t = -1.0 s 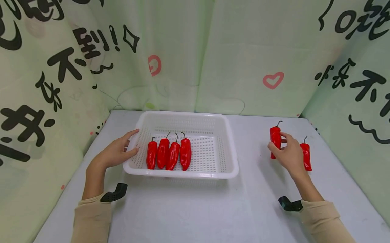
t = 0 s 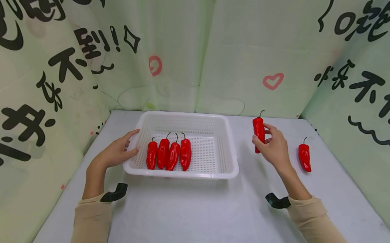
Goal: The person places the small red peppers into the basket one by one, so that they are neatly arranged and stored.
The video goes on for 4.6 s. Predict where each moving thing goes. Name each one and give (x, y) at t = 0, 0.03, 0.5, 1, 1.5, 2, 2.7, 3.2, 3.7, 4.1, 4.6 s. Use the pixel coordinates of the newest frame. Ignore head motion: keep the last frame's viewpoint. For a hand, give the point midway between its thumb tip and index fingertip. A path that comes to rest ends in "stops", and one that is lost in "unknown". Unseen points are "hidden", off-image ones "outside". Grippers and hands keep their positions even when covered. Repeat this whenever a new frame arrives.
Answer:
small red pepper: (259, 134) (258, 134) (250, 132) (238, 133) (226, 136) (217, 139) (207, 145) (202, 157) stops
right hand: (262, 132) (262, 132) (253, 130) (242, 131) (230, 134) (220, 138) (213, 141) (213, 141) (218, 137) (225, 135) (240, 136)

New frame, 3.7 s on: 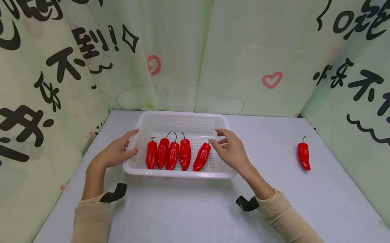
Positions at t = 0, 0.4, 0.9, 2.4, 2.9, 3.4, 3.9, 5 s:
right hand: (218, 136) (225, 135) (239, 135) (272, 144) (281, 144) (289, 146) (298, 145) (305, 148)

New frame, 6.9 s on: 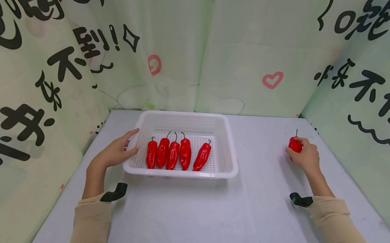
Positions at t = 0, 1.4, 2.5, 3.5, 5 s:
small red pepper: (296, 147) (272, 136) (246, 135) (230, 140) (208, 157)
right hand: (296, 144) (272, 135) (247, 134) (230, 140) unknown

